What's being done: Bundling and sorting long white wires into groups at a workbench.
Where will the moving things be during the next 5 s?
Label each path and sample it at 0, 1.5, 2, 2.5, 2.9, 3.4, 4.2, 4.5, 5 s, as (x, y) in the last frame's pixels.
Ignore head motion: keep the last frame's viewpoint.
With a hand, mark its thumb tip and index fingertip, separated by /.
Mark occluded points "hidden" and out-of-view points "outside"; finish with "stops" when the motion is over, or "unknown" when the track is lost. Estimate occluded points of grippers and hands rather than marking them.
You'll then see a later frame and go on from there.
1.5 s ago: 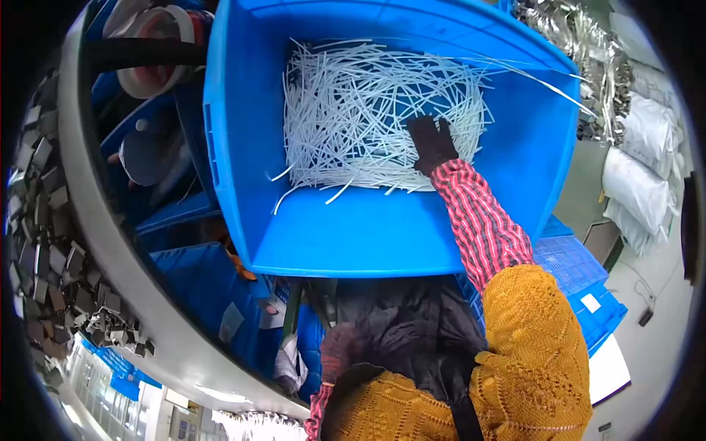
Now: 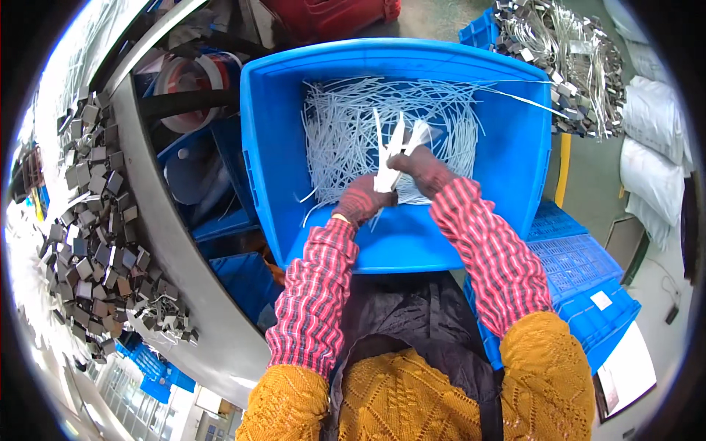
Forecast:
bundle of short white sleeves: (388, 160) (206, 396) (234, 382) (255, 399) (249, 390) (252, 385) (260, 382) (270, 379) (276, 362)
left hand: (395, 199)/(388, 188) (207, 403)/(192, 380) (223, 384)/(219, 376) (247, 400)/(245, 395) (240, 393)/(236, 380) (246, 392)/(235, 370) (258, 390)/(254, 372) (258, 382)/(257, 366) (261, 357)/(261, 342)
right hand: (390, 170)/(385, 149) (250, 383)/(257, 375) (258, 382)/(264, 374) (235, 390)/(230, 374) (222, 383)/(219, 376) (220, 378)/(223, 367) (231, 395)/(238, 384) (245, 389)/(238, 382) (265, 368)/(264, 361)

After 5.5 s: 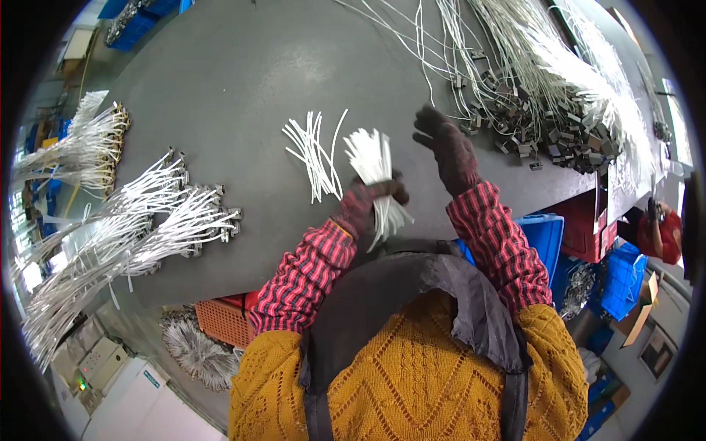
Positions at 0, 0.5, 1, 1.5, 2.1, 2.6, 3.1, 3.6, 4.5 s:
bundle of short white sleeves: (378, 182) (374, 118) (377, 112) (382, 108) (378, 122) (383, 215) (352, 217) (371, 149) (411, 141)
long white wire with metal end: (420, 46) (420, 46) (420, 46) (420, 46) (420, 46) (420, 46) (426, 44) (427, 78) (497, 254)
left hand: (396, 187)/(397, 176) (379, 101)/(376, 98) (385, 102)/(386, 101) (406, 102)/(406, 98) (436, 150)/(426, 122) (403, 237)/(404, 229) (382, 242)/(384, 233) (398, 150)/(404, 152) (439, 143)/(441, 143)
right hand: (446, 131)/(423, 116) (452, 158)/(426, 139) (465, 143)/(459, 122) (458, 119)/(455, 102) (452, 144)/(452, 115) (465, 175)/(474, 156) (466, 130)/(463, 123) (438, 185)/(442, 176) (512, 321)/(512, 315)

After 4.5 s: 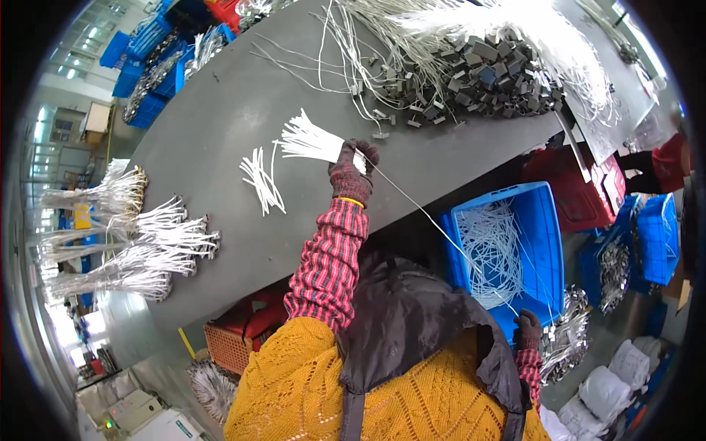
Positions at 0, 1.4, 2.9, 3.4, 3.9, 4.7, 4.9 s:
bundle of short white sleeves: (325, 147) (329, 144) (329, 132) (340, 147) (321, 141) (291, 144) (313, 141)
long white wire with metal end: (432, 220) (295, 115) (278, 112) stops
long white wire with metal end: hidden hidden (442, 219) (309, 100) (281, 100) (274, 108) (272, 105)
left hand: (349, 140)/(355, 141) (347, 162)/(349, 170) (359, 133)/(365, 136) (364, 155)/(371, 158) (345, 157)/(353, 159) (316, 144)/(322, 146) (330, 156)/(335, 161)
right hand: (523, 317)/(523, 311) (362, 173)/(368, 154) (526, 313)/(528, 306) (399, 189)/(406, 173) (361, 171)/(370, 160) (358, 178)/(367, 164) (358, 172)/(365, 153)

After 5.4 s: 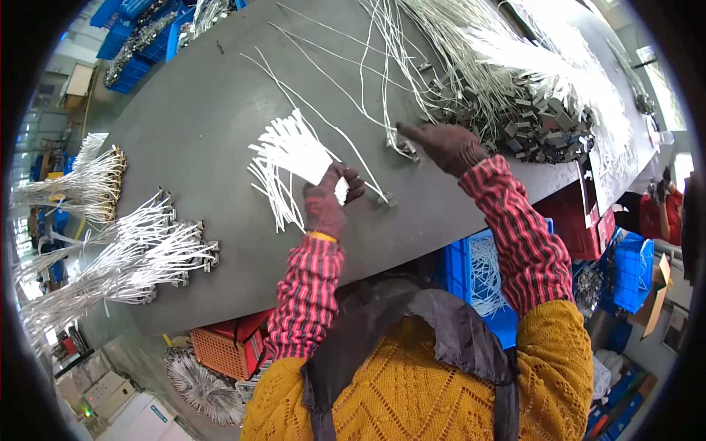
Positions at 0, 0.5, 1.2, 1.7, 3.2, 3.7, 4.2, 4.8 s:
bundle of short white sleeves: (307, 158) (385, 135) (351, 132) (348, 169) (373, 142) (377, 150) (350, 156) (312, 153)
long white wire with metal end: (359, 105) (425, 161) (462, 225) (307, 111) (467, 251) (454, 245) (318, 112) (314, 113)
long white wire with metal end: hidden (376, 69) (376, 69) (376, 69) (376, 69) (376, 69) (376, 69) (356, 96)
left hand: (338, 167)/(345, 168) (411, 142)/(418, 147) (385, 135)/(391, 137) (383, 181)/(385, 182) (403, 146)/(411, 148) (411, 166)/(416, 169) (373, 182)/(376, 184) (338, 153)/(349, 156)
right hand: (421, 145)/(403, 128) (473, 272)/(475, 263) (511, 326)/(512, 316) (396, 204)/(403, 177) (508, 343)/(510, 339) (500, 309)/(502, 298) (390, 189)/(392, 173) (391, 154)/(397, 155)

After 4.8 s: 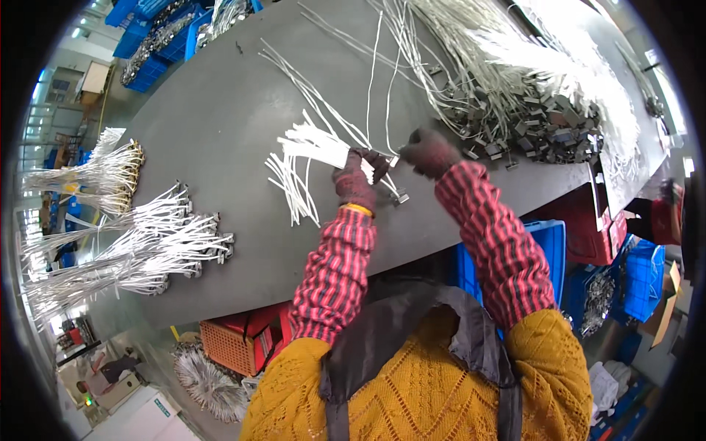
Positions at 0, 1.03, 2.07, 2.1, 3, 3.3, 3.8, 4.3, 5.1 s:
bundle of short white sleeves: (328, 149) (338, 144) (308, 161) (311, 159) (384, 140) (383, 143) (397, 162) (340, 151) (399, 147)
long white wire with metal end: (370, 94) (465, 249) (352, 104) (352, 104) hidden hidden hidden hidden hidden
long white wire with metal end: (390, 86) (390, 86) (390, 86) (390, 86) (482, 250) (479, 249) (370, 103) (377, 107) (377, 107)
long white wire with metal end: hidden hidden hidden hidden hidden hidden hidden (428, 101) (473, 242)
left hand: (353, 150)/(363, 152) (375, 141)/(382, 144) (339, 173)/(346, 175) (344, 170)/(352, 173) (415, 144)/(423, 147) (416, 148)/(424, 152) (426, 188)/(427, 189) (377, 168)/(381, 171) (428, 154)/(435, 157)
right hand: (404, 151)/(411, 153) (518, 329)/(520, 327) (409, 162)/(396, 152) (410, 167)/(397, 158) (511, 345)/(509, 340) (513, 339)/(511, 332) (435, 203)/(446, 175) (480, 131)/(490, 128) (511, 332)/(509, 329)

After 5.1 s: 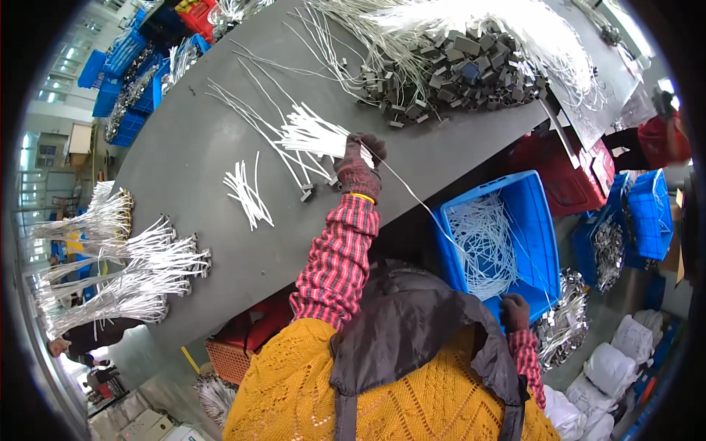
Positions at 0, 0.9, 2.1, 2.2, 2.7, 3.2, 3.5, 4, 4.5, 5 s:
bundle of short white sleeves: (325, 138) (324, 152) (249, 153) (249, 157) (375, 154) (382, 153) (334, 147) (347, 145) (315, 128) (281, 141)
long white wire with metal end: (428, 209) (319, 124) (301, 107) (301, 107) (301, 107) (301, 107) (301, 107) hidden hidden hidden
long white wire with metal end: hidden hidden hidden hidden (425, 151) (448, 222) (438, 219) (386, 173) (295, 104) (264, 125)
left hand: (354, 136)/(363, 137) (356, 156)/(361, 159) (282, 165)/(287, 168) (282, 163)/(286, 166) (396, 169)/(401, 173) (412, 157)/(419, 160) (365, 143)/(375, 144) (377, 170)/(381, 166) (334, 150)/(334, 153) (311, 149)/(314, 147)
right hand: (504, 299)/(502, 296) (428, 230)/(431, 210) (379, 144)/(385, 126) (414, 124)/(415, 109) (418, 186)/(422, 177) (515, 318)/(515, 311) (525, 317)/(527, 310) (443, 219)/(443, 203) (369, 147)/(369, 140) (419, 161)/(419, 149)

